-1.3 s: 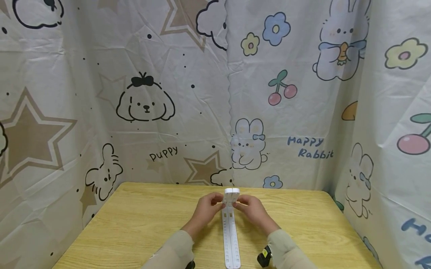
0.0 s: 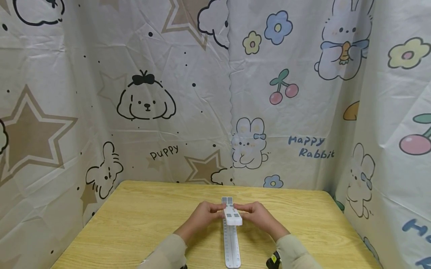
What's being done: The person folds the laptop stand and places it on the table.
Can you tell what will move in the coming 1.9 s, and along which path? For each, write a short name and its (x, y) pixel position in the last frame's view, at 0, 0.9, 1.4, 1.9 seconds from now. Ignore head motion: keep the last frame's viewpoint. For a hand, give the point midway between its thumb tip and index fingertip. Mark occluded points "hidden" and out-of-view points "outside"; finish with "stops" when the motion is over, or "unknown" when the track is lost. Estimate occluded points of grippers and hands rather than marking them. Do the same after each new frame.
left hand: (226, 208) (226, 220) stops
right hand: (234, 208) (233, 219) stops

